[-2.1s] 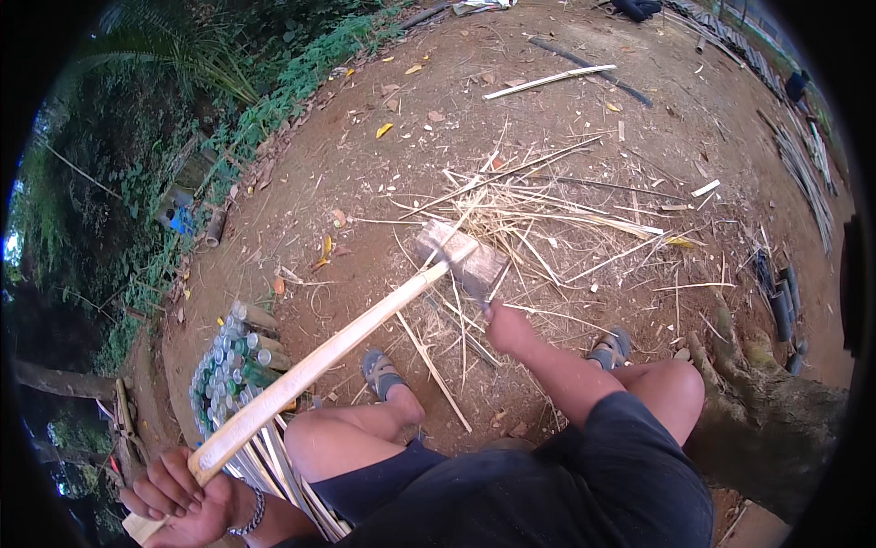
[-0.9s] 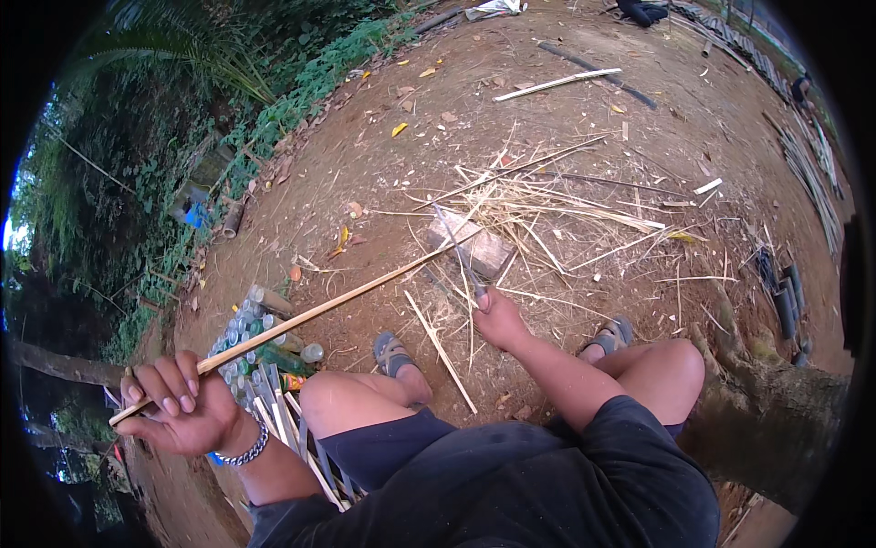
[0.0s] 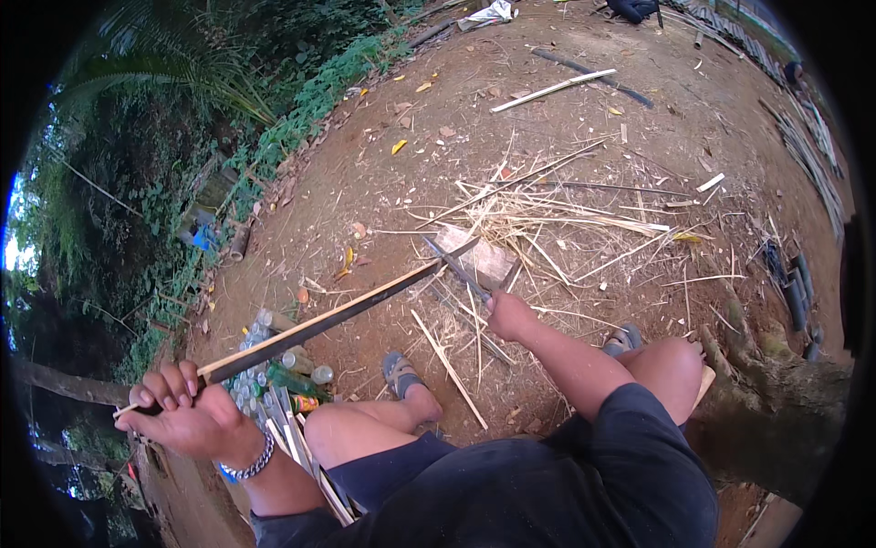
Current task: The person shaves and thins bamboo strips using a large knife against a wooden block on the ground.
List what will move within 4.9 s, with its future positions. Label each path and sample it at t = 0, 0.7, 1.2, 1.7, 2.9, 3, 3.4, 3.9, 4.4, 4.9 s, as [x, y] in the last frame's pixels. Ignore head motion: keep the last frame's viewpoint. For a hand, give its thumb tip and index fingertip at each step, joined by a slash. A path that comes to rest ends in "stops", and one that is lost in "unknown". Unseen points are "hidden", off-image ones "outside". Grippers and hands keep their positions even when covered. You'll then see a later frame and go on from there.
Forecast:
long bamboo strip with one dark side: [307, 329] [312, 292] [306, 284] [323, 313] [322, 310] [323, 303] [318, 297] [304, 288] [290, 311] [305, 344]
large knife with reddish handle: [461, 274] [409, 267] [487, 266] [385, 292] [397, 290] [487, 266] [502, 264] [512, 286] [496, 279] [325, 326]
left hand: [116, 422]/[148, 397] [86, 338]/[114, 331] [90, 327]/[123, 325] [123, 409]/[160, 398] [92, 404]/[131, 397] [87, 391]/[125, 387] [73, 347]/[109, 351] [99, 346]/[113, 298] [119, 395]/[139, 374] [142, 453]/[174, 434]
right hand: [481, 309]/[485, 304] [464, 283]/[466, 283] [491, 287]/[495, 289] [431, 325]/[433, 319] [462, 313]/[460, 307] [493, 297]/[494, 295] [513, 287]/[515, 289] [503, 319]/[507, 319] [494, 320]/[499, 317] [397, 366]/[397, 351]

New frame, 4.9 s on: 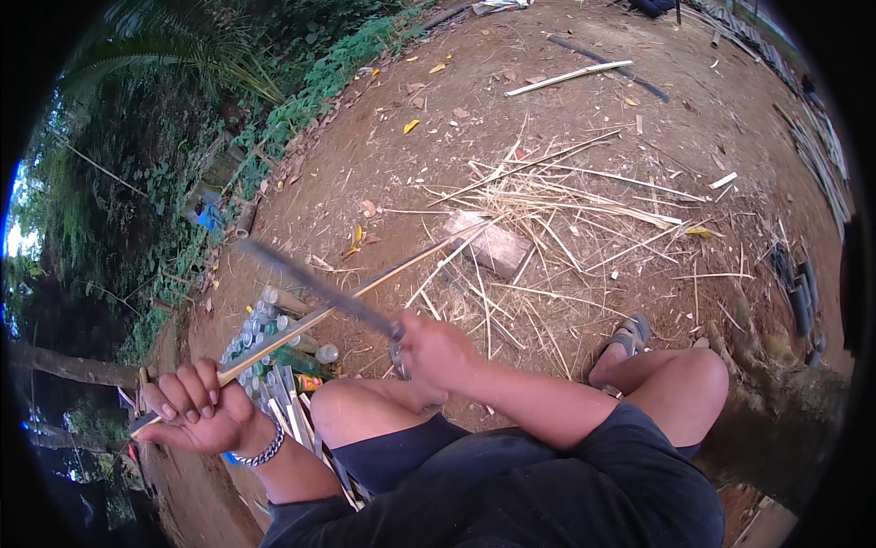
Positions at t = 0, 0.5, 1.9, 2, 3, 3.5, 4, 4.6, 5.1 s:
long bamboo strip with one dark side: [318, 315] [329, 304] [342, 293] [341, 293] [340, 284] [345, 303] [342, 313] [340, 315] [326, 315]
large knife with reddish handle: [337, 297] [433, 250] [376, 285] [391, 273] [508, 239] [395, 283] [467, 256] [431, 274] [475, 258]
left hand: [136, 435]/[171, 413] [135, 431]/[169, 413] [122, 403]/[144, 404] [120, 400]/[143, 402] [126, 384]/[148, 379] [161, 418]/[196, 387] [168, 424]/[200, 398] [178, 428]/[209, 401] [189, 422]/[203, 384]
right hand: [412, 342]/[412, 326] [473, 296]/[473, 289] [452, 298]/[452, 290] [454, 297]/[455, 289] [507, 264]/[508, 268] [453, 311]/[453, 303] [486, 290]/[488, 288] [479, 298]/[481, 290] [486, 308]/[490, 299]

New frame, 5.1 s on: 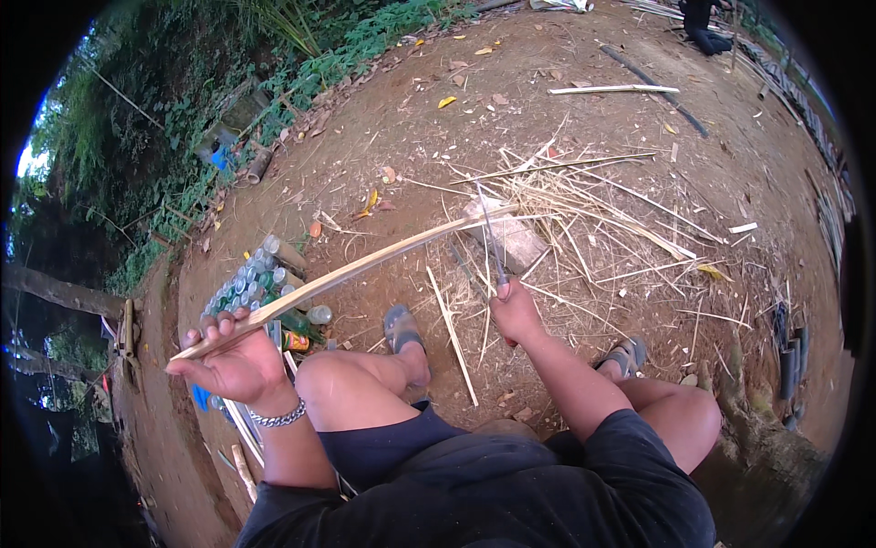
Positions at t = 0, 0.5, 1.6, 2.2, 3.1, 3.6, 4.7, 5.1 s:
long bamboo strip with one dark side: [337, 277] [363, 282] [375, 269] [372, 271] [350, 291] [355, 295] [349, 292] [348, 301]
large knife with reddish handle: [494, 247] [333, 289] [434, 234] [452, 237] [520, 236] [463, 239] [514, 240] [412, 256]
left hand: [167, 372]/[189, 332] [179, 397]/[228, 375] [165, 389]/[213, 390] [153, 383]/[196, 384] [107, 406]/[146, 407] [122, 441]/[159, 432] [100, 412]/[139, 405] [120, 412]/[148, 398]
right hand: [496, 300]/[501, 291] [406, 335]/[407, 325] [463, 275]/[468, 271] [491, 269]/[493, 266] [526, 261]/[531, 265] [490, 280]/[494, 274] [519, 266]/[523, 269] [453, 300]/[455, 294]

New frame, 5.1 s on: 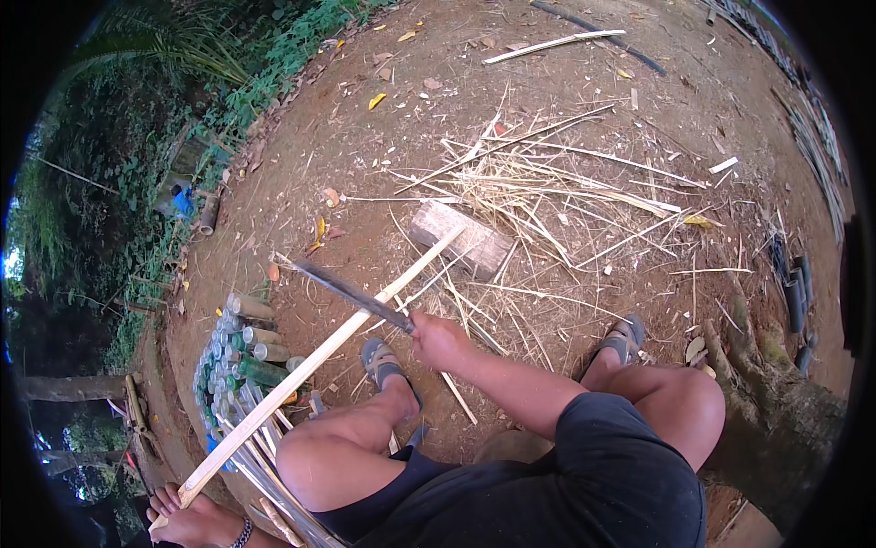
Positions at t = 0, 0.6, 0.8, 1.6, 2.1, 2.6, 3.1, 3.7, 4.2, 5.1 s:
large knife with reddish handle: [363, 299] [430, 273] [395, 285] [481, 245] [402, 284] [378, 293] [325, 315] [402, 277] [423, 265] [440, 256]
left hand: [144, 533]/[161, 514] [138, 516]/[162, 515] [141, 521]/[165, 518] [134, 505]/[157, 501] [137, 478]/[152, 473] [143, 471]/[152, 464] [148, 481]/[154, 472] [165, 482]/[167, 481] [165, 480]/[168, 480] [157, 479]/[161, 479]
right hand: [418, 335]/[420, 328] [462, 312]/[464, 314] [438, 321]/[441, 321] [499, 277]/[501, 273] [448, 315]/[452, 312] [431, 324]/[432, 318] [382, 340]/[389, 345] [445, 310]/[446, 307] [464, 294]/[464, 289] [471, 293]/[470, 284]

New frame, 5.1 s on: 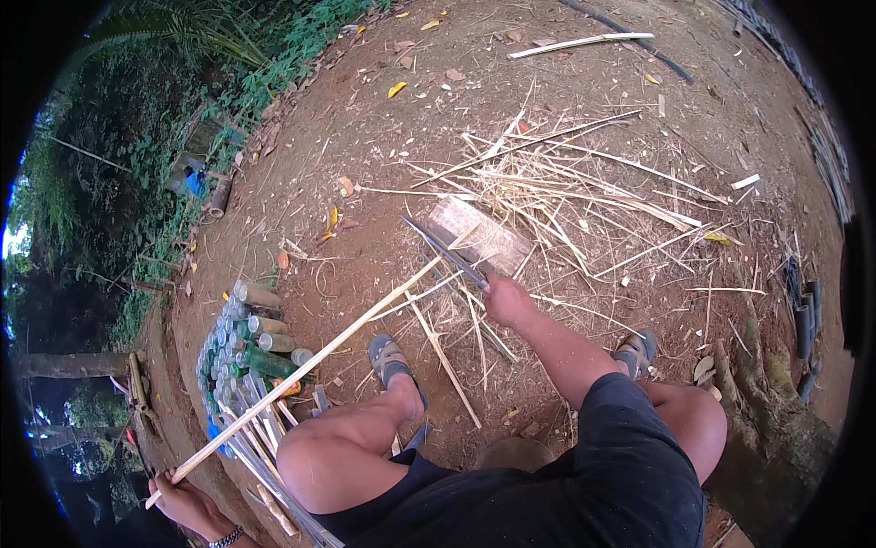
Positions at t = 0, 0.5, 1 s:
large knife with reddish handle: [453, 258] [449, 256] [497, 244]
right hand: [483, 297]/[482, 287] [481, 288]/[485, 286] [518, 276]/[520, 274]

